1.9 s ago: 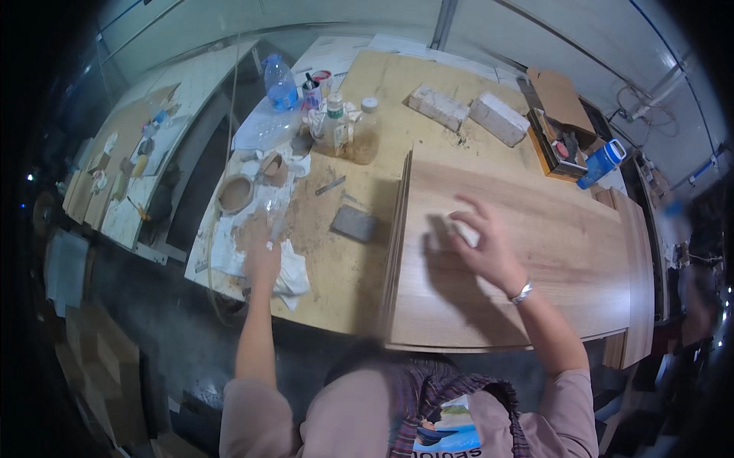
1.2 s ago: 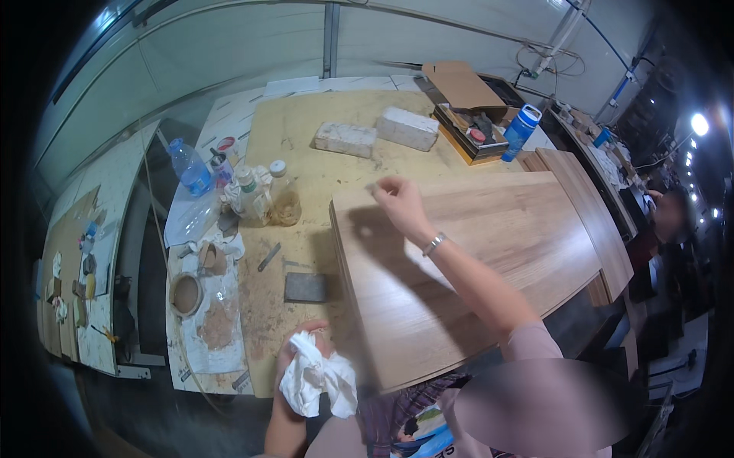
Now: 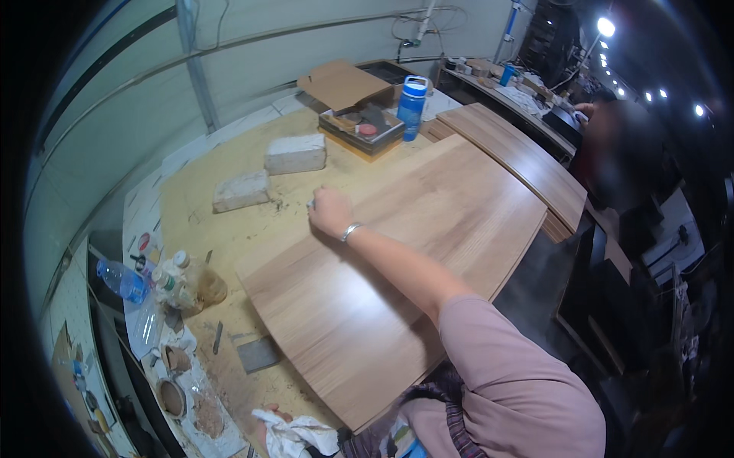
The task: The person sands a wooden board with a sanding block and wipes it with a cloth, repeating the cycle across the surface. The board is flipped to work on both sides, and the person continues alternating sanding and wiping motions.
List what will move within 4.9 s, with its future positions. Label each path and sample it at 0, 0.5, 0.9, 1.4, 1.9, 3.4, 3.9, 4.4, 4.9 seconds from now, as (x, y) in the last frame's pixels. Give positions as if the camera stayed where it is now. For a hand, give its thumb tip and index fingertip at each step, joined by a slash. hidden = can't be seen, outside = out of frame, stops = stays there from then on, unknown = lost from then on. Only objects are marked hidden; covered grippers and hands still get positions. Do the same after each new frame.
white cloth: (296, 435) (280, 424) (373, 306) (429, 153) (357, 182) (347, 193) (341, 205) (299, 271) (218, 361)
small narrow sanding block: (312, 204) (398, 153) (412, 147) (429, 140) (444, 135) (531, 239) (536, 231) (451, 357) (347, 453)
wood-grain board: (390, 269) (390, 269) (390, 269) (390, 269) (390, 269) (396, 259) (405, 255) (399, 278) (399, 262)
left hand: (252, 411)/(271, 405) (223, 398)/(235, 389) (327, 269)/(331, 268) (431, 143)/(423, 139) (360, 168)/(353, 172) (354, 183)/(344, 182) (339, 195)/(332, 188) (284, 262)/(276, 250) (194, 363)/(187, 354)
right hand: (312, 205)/(318, 203) (406, 150)/(408, 151) (453, 134)/(454, 136) (452, 133)/(453, 135) (458, 133)/(459, 135) (536, 234)/(541, 227) (537, 227)/(541, 222) (448, 354)/(457, 344) (362, 449)/(354, 446)

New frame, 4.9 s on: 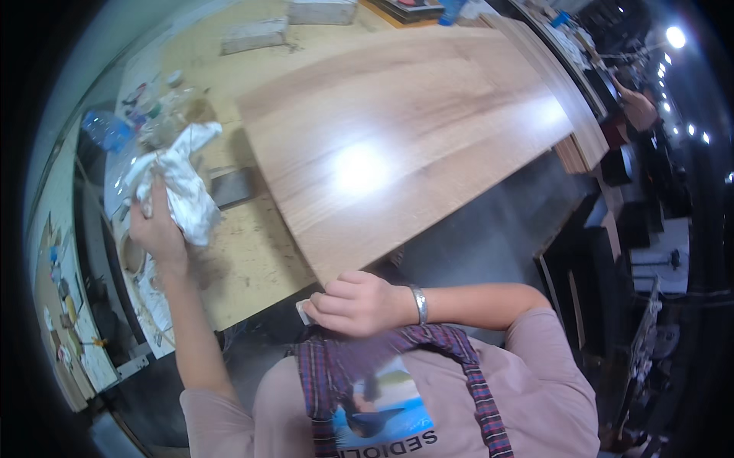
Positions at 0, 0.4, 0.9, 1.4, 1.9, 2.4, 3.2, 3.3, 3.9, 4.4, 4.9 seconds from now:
white cloth: (183, 183) (162, 347) (178, 332) (330, 256) (515, 163) (566, 133) (448, 56) (417, 55) (294, 92) (239, 118) (172, 211)
small narrow sanding block: (305, 311) (194, 260) stops
wood-grain board: (396, 149) (396, 149) (396, 149) (396, 149) (396, 149) (396, 149) (396, 149) (396, 149) (425, 127) (416, 132) (418, 147)
left hand: (156, 182)/(152, 175) (147, 360)/(143, 355) (162, 349)/(166, 315) (314, 120)/(315, 109) (315, 137)/(319, 122) (296, 135)/(298, 124) (462, 48)/(445, 34) (431, 41)/(408, 37) (301, 71)/(278, 81) (237, 99)/(216, 112) (166, 207)/(162, 211)
right hand: (325, 310)/(316, 301) (207, 253)/(204, 252) (183, 349)/(158, 295) (348, 284)/(320, 266) (517, 185)/(514, 162) (564, 144)/(563, 127) (524, 169)/(515, 123) (523, 168)/(515, 124) (521, 169)/(517, 131) (536, 171)/(531, 150) (572, 153)/(569, 141)

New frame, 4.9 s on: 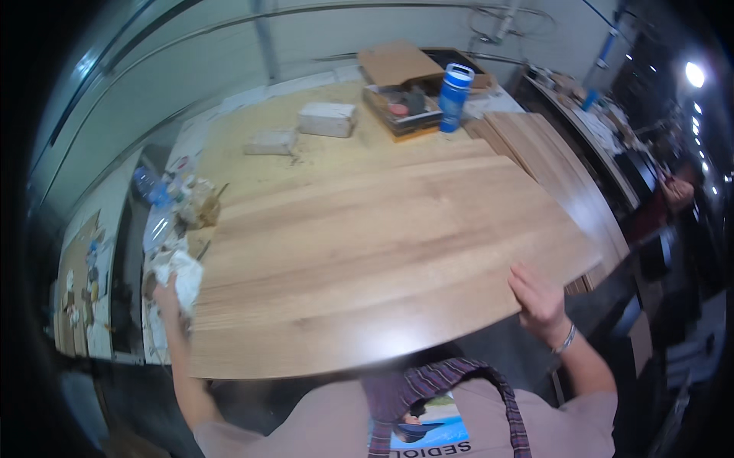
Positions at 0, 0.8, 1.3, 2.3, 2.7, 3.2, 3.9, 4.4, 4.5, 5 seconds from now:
white cloth: (179, 275) (366, 317) (435, 282) (544, 221) (549, 241) (561, 226) (262, 348) (205, 361) (218, 341) (210, 306)
dark gray sanding sponge: (221, 275) (221, 275) (221, 275) (221, 275) (221, 275) (221, 275) (221, 275) (221, 275) (221, 275) (195, 260)
wood-grain board: (384, 269) (464, 199) (518, 214) (549, 211) (548, 202) (552, 200) (561, 181) stops
wood-grain board with drilled holes: hidden (325, 243) (325, 243) (325, 243) (325, 243) (325, 243) (325, 243) (377, 251) (380, 249) (388, 253)
left hand: (174, 271)/(173, 271) (371, 298)/(382, 301) (445, 266)/(441, 264) (551, 207)/(543, 212) (554, 228)/(545, 232) (561, 214)/(551, 207) (206, 347)/(211, 327) (187, 337)/(185, 331) (204, 315)/(194, 305) (212, 277)/(188, 258)
right hand: (521, 290)/(514, 277) (541, 116)/(566, 127) (586, 192)/(594, 198) (597, 202)/(601, 206) (595, 206)/(598, 212) (592, 196)/(598, 189) (460, 233)/(452, 202) (418, 307)/(428, 270) (423, 307)/(430, 274) (380, 298)/(375, 278)

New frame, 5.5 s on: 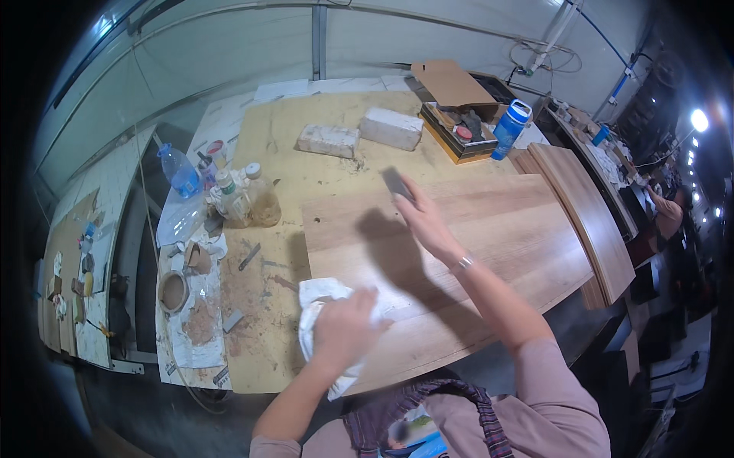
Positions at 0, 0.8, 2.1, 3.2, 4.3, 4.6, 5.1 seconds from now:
white cloth: (327, 321) (346, 320) (344, 301) (322, 331) (274, 389) (253, 369) (271, 367)
small narrow sanding block: (233, 321) (233, 321) (233, 321) (233, 321) (233, 321) (238, 317) (252, 307)
dark gray sanding sponge: (397, 184) (408, 173) (580, 276) (448, 344) (350, 281) (274, 314) hidden
left hand: (385, 321)/(367, 287) (378, 326)/(374, 305) (351, 309)/(331, 294) (322, 300)/(321, 286) (276, 370)/(275, 366) (238, 328)/(227, 320) (255, 322)/(263, 323)
right hand: (384, 207)/(384, 187) (416, 187)/(412, 177) (576, 288)/(585, 273) (427, 366)/(440, 344) (346, 314)/(349, 278) (270, 328)/(267, 306) (264, 313)/(251, 298)

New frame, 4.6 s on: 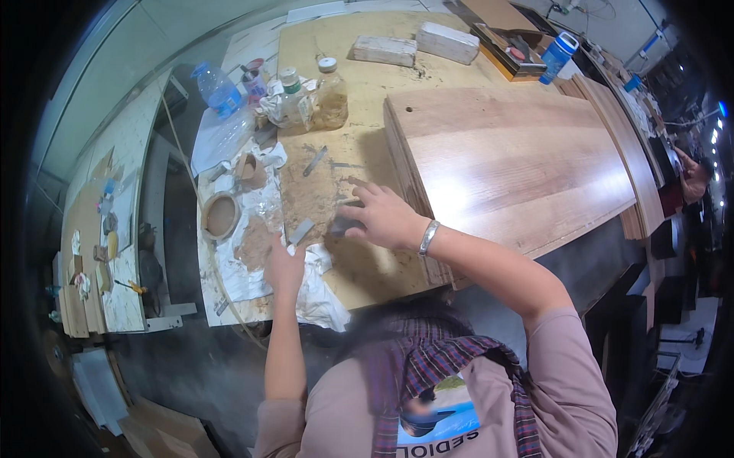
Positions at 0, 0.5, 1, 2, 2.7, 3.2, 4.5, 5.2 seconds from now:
white cloth: (318, 292) (360, 275) (365, 272) (348, 297) (481, 196) (504, 142) (477, 137) (498, 141)
small narrow sanding block: (300, 232) (340, 202) (401, 125) (469, 82) (529, 83) hidden (635, 205) (612, 222)
dark gray sanding sponge: (347, 220) hidden hidden (370, 231) stops
left hand: (299, 247)/(284, 240) (338, 225)/(347, 226) (352, 225)/(373, 224) (336, 262)/(347, 260) (458, 162)/(446, 145) (503, 168)/(497, 143) (474, 152)/(465, 127) (495, 149)/(491, 129)
right hand: (350, 234)/(344, 209) (354, 211)/(333, 197) (395, 148)/(385, 124) (459, 90)/(458, 90) (524, 89)/(521, 93) (571, 98)/(569, 100) (618, 212)/(623, 203) (588, 229)/(596, 220)

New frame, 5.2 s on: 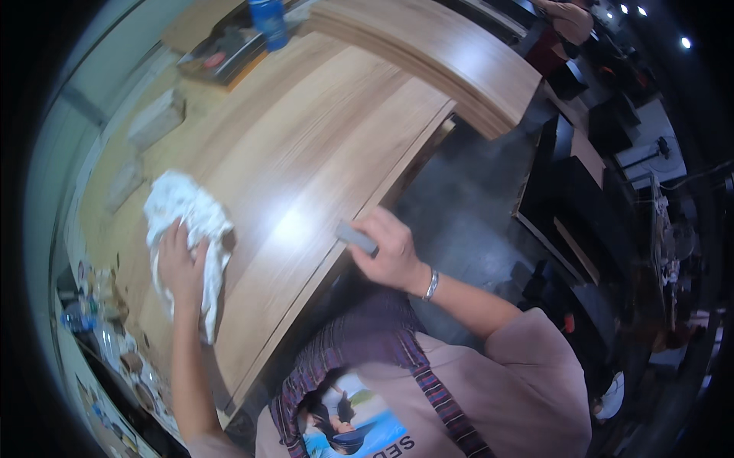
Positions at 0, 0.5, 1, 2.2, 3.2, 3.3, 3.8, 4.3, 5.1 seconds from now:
white cloth: (190, 238) (182, 307) (160, 351) (234, 342) (435, 120) (464, 98) (266, 147) (243, 126) (143, 373)
small narrow sanding block: (357, 238) (221, 437) (176, 414) (160, 410) hidden hidden hidden hidden hidden
wood-grain board with drilled holes: (298, 195) (298, 195) (298, 195) (298, 195) (298, 195) (298, 195) (293, 200) (299, 205) (283, 215)
left hand: (201, 241)/(184, 225) (180, 287)/(164, 264) (203, 395)/(186, 386) (212, 333)/(192, 306) (207, 347)/(188, 312) (205, 340)/(184, 306) (274, 156)/(256, 122) (257, 124)/(236, 110) (155, 376)/(133, 363)
right hand: (357, 240)/(357, 224) (250, 421)/(238, 418) (198, 402)/(182, 383) (264, 364)/(232, 360) (418, 137)/(420, 115) (449, 108)/(450, 92) (373, 229)/(335, 190) (362, 235)/(338, 221) (391, 196)/(365, 188)

